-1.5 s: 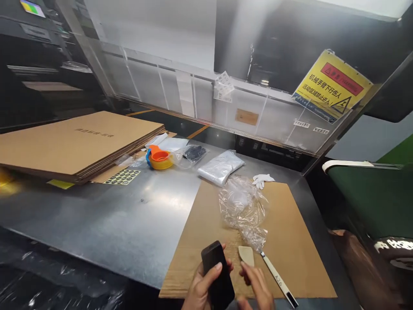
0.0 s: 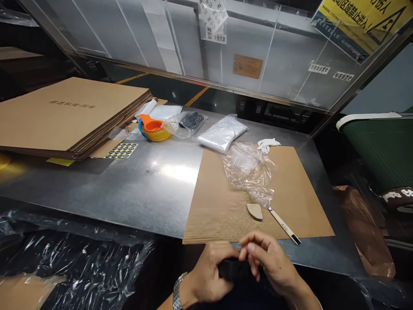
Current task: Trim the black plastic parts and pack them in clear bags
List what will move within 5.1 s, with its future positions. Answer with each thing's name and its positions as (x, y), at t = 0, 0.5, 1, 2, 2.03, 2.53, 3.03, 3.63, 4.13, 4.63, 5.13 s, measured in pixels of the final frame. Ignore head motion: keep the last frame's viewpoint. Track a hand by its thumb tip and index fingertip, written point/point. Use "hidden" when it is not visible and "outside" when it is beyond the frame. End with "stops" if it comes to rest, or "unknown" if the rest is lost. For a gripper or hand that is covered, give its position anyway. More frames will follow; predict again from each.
black plastic housing: (232, 270) (229, 263) (227, 266) (227, 268) (227, 268) (227, 268) (224, 251) (226, 254) (228, 264) stops
beige wedge-shaped block: (255, 211) (249, 220) (240, 263) (237, 263) (238, 263) (240, 266) (251, 226) (249, 219) stops
left hand: (230, 278)/(240, 274) (224, 274)/(239, 264) (231, 280)/(230, 279) (238, 281)/(229, 279) (238, 280)/(230, 279) (237, 275)/(232, 278) (224, 268)/(232, 262) (224, 275)/(237, 266) (226, 284)/(238, 286) (228, 285)/(238, 287) (224, 283)/(238, 282)
right hand: (245, 241)/(242, 244) (248, 227)/(244, 213) (249, 280)/(237, 248) (248, 282)/(230, 256) (249, 282)/(230, 256) (249, 285)/(234, 255) (250, 230)/(247, 217) (245, 236)/(241, 224) (241, 277)/(235, 261) (240, 277)/(236, 262) (242, 273)/(241, 263)

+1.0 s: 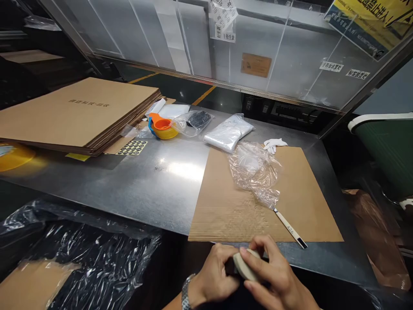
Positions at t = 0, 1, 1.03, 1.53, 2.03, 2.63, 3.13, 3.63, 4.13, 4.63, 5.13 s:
black plastic housing: (232, 267) (231, 269) (231, 269) (231, 270) (228, 252) (230, 255) (233, 265) stops
beige wedge-shaped block: (246, 265) (243, 265) (243, 266) (246, 269) (255, 227) (254, 220) stops
left hand: (236, 281)/(235, 281) (243, 283)/(234, 280) (242, 282)/(235, 280) (241, 277)/(236, 280) (229, 269)/(236, 264) (228, 276)/(242, 268) (231, 286)/(243, 289) (232, 286)/(243, 289) (229, 284)/(243, 285) (233, 253)/(252, 263) (229, 236)/(250, 277)
right hand: (254, 283)/(243, 250) (254, 285)/(236, 257) (254, 285)/(236, 257) (254, 288)/(240, 257) (254, 232)/(251, 218) (250, 238)/(246, 226) (246, 280)/(241, 262) (246, 280)/(241, 264) (247, 275)/(246, 265) (249, 260)/(237, 243) (251, 245)/(244, 231)

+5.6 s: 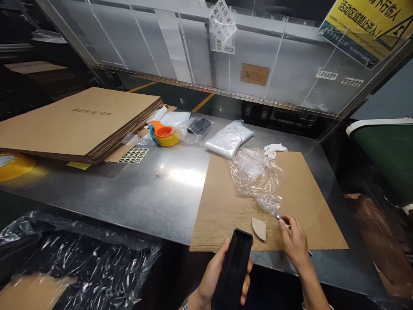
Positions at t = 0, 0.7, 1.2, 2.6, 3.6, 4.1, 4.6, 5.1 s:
black plastic housing: (233, 269) (227, 245) (223, 237) (208, 236) (192, 242) (198, 237) (210, 238) (210, 240)
cream-handled utility knife: (288, 229) (267, 258) (240, 284) (237, 285) (228, 282) (233, 274) (243, 267) (244, 271)
left hand: (232, 237)/(252, 271) (220, 220)/(240, 228) (211, 218)/(232, 226) (191, 233)/(213, 222) (170, 251)/(183, 220) (178, 237)/(203, 224) (196, 223)/(217, 222) (196, 225)/(219, 226)
right hand: (280, 224)/(279, 223) (264, 257)/(258, 245) (237, 279)/(239, 298) (233, 280)/(231, 303) (238, 281)/(230, 265) (244, 276)/(233, 256) (249, 275)/(242, 252) (249, 279)/(243, 258)

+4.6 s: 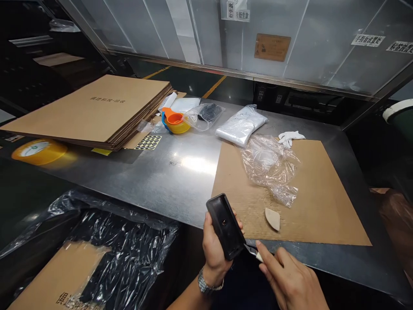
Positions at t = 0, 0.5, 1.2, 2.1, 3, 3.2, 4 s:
black plastic housing: (226, 226) (226, 228) (229, 228) (237, 230) (236, 229) (236, 228) (255, 251)
cream-handled utility knife: (261, 258) (262, 263) (262, 260) (265, 261) (262, 263) (262, 291) (266, 247)
left hand: (211, 211)/(232, 211) (211, 213)/(234, 215) (217, 209)/(237, 214) (227, 207)/(248, 220) (227, 208)/(245, 221) (225, 205)/(246, 217) (250, 223)/(263, 236)
right hand: (266, 266)/(258, 242) (265, 270)/(258, 247) (267, 265)/(260, 245) (268, 262)/(274, 277) (263, 262)/(268, 278) (257, 275)/(256, 304) (253, 249)/(265, 259)

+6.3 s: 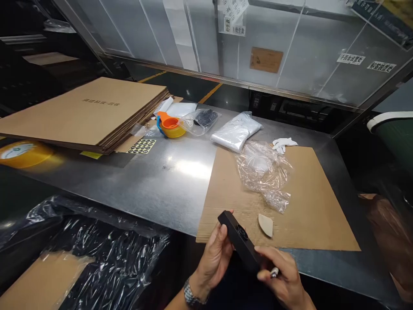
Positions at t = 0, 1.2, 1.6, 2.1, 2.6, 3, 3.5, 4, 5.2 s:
black plastic housing: (240, 242) (248, 259) (250, 259) (248, 259) (248, 259) (249, 259) (248, 258) (248, 258) (250, 255)
cream-handled utility knife: (274, 272) (263, 253) (267, 248) (262, 250) (261, 249) (264, 245) (264, 253) (264, 254) (307, 245)
left hand: (226, 223)/(232, 212) (245, 248)/(236, 234) (243, 248)/(236, 234) (246, 251)/(237, 237) (246, 250)/(237, 238) (245, 248)/(237, 237) (244, 249)/(237, 236) (244, 249)/(237, 239) (239, 247)/(234, 229)
right hand: (262, 278)/(257, 248) (264, 263)/(258, 246) (268, 256)/(258, 242) (263, 259)/(256, 243) (261, 258)/(255, 241) (266, 251)/(258, 239) (267, 263)/(260, 245) (264, 265)/(260, 244) (282, 239)/(279, 227)

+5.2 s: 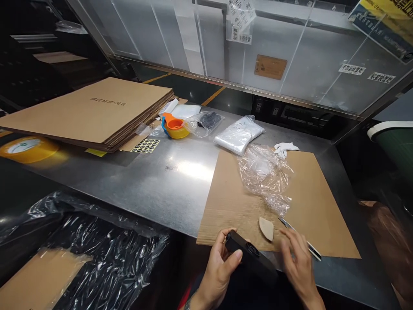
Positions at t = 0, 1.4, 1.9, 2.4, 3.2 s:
black plastic housing: (252, 258) (242, 210) stops
small clear plastic bag: hidden (261, 171) (272, 194) (266, 223) (254, 225)
right hand: (282, 244)/(280, 231) (259, 174)/(259, 169) (271, 183)/(269, 190) (270, 219)/(270, 223) (262, 216)/(266, 225)

